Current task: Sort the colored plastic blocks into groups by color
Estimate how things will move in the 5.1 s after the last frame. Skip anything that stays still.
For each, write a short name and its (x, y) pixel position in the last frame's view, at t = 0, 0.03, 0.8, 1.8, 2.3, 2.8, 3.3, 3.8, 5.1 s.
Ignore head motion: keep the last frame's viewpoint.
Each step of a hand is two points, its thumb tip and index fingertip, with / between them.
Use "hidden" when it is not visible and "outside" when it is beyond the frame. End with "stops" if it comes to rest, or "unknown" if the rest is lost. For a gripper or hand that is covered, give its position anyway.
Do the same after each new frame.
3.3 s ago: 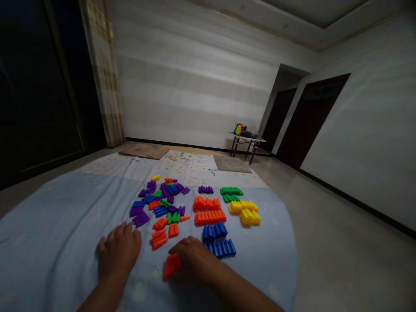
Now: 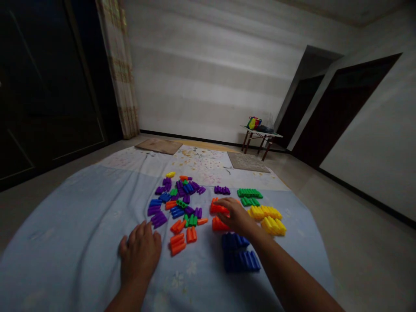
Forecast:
orange three-peg block: (177, 244) (177, 244) (179, 251) (213, 217) (221, 205) stops
orange two-peg block: (177, 226) (177, 226) (177, 226) (177, 226) (177, 226) (177, 226) (176, 228) (158, 243) hidden
orange two-peg block: (191, 235) (191, 235) (191, 235) (191, 235) (191, 235) (191, 235) hidden hidden (163, 285)
left hand: (154, 234)/(150, 223) (154, 234)/(149, 223) (155, 235)/(149, 223) (154, 235)/(149, 224) (154, 234)/(149, 224) (154, 234)/(150, 224) (151, 235)/(150, 225) (148, 238)/(151, 235) (141, 231)/(144, 224)
right hand: (219, 214)/(213, 206) (215, 218)/(209, 209) (177, 260)/(176, 247) (216, 227)/(207, 210) (231, 206)/(221, 196) (216, 211)/(209, 200) (177, 220)/(186, 207) (173, 242)/(169, 235) (166, 285)/(153, 271)

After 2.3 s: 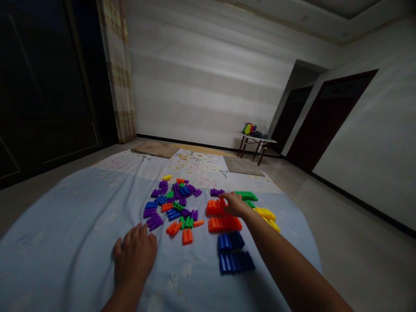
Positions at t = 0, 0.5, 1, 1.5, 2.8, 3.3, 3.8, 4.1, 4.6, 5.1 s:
orange two-peg block: (174, 229) (174, 229) (172, 230) (155, 244) hidden (183, 219) (200, 210) (200, 210) (201, 210) (203, 210)
orange two-peg block: (187, 237) (187, 237) hidden hidden (159, 278) (186, 263) stops
purple two-peg block: (194, 215) (194, 215) (194, 215) (194, 215) (194, 215) (194, 215) (194, 215) (194, 215) (194, 215) (179, 239)
left hand: (150, 236)/(145, 226) (150, 236)/(146, 226) (147, 237)/(146, 227) (144, 240)/(147, 237) (137, 233)/(140, 227) stops
right hand: (227, 208)/(218, 198) (212, 213)/(205, 202) (174, 222)/(182, 209) (170, 243)/(166, 236) (161, 286)/(149, 272) (183, 230)/(181, 213) (203, 214)/(198, 207) (203, 214)/(199, 208) (196, 215)/(192, 205) (175, 252)/(174, 233)

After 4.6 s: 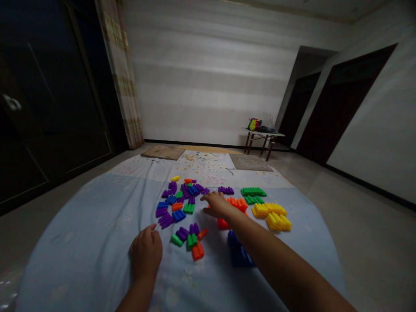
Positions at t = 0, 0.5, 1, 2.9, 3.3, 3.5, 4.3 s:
purple two-peg block: (194, 229) (190, 235) (197, 241) (231, 189) stops
green three-peg block: (189, 208) (189, 208) (189, 208) (189, 208) (189, 208) (189, 208) (185, 232)
blue three-peg block: (179, 215) (179, 215) (179, 215) (179, 215) (179, 215) (179, 215) (169, 230)
right hand: (205, 213)/(200, 202) (187, 247)/(185, 229) (198, 241)/(196, 232) (231, 180)/(228, 179) (201, 223)/(198, 218) (195, 211)/(193, 203) (179, 226)/(176, 208)

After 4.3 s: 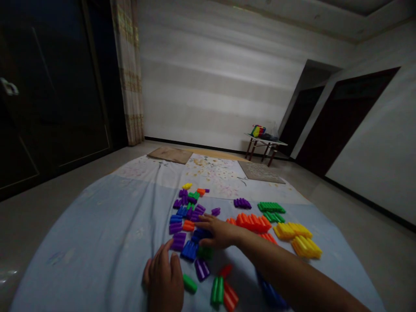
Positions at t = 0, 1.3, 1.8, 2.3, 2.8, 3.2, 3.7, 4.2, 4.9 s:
purple two-peg block: hidden (222, 246) (227, 232) (240, 199) (236, 208) stops
purple ridged block: (240, 204) (240, 204) (240, 204) (240, 203) (240, 202) (240, 201) (238, 201) (233, 197) (236, 198)
left hand: (175, 259)/(178, 250) (167, 231)/(168, 221) (169, 236)/(171, 227) stops
right hand: (202, 246)/(195, 223) (224, 255)/(211, 238) (227, 240)/(219, 224) (239, 208)/(234, 202) (237, 213)/(231, 204) (242, 205)/(238, 193) (241, 210)/(234, 201) (231, 199)/(230, 194) (235, 213)/(228, 205)

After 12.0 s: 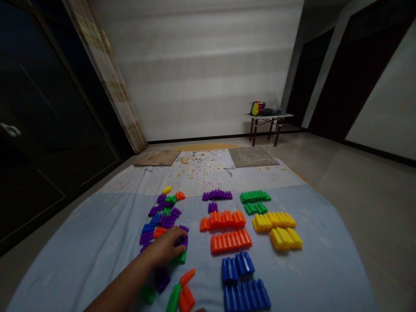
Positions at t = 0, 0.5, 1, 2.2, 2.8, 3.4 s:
green three-peg block: (181, 257) (180, 262) (180, 276) hidden hidden (185, 243)
purple two-peg block: (182, 243) (180, 248) (174, 259) (205, 194) stops
left hand: (184, 249)/(188, 237) (180, 252)/(183, 240) (175, 265)/(173, 254) (205, 187)/(204, 187) (176, 198)/(178, 199) (174, 244)/(177, 239)

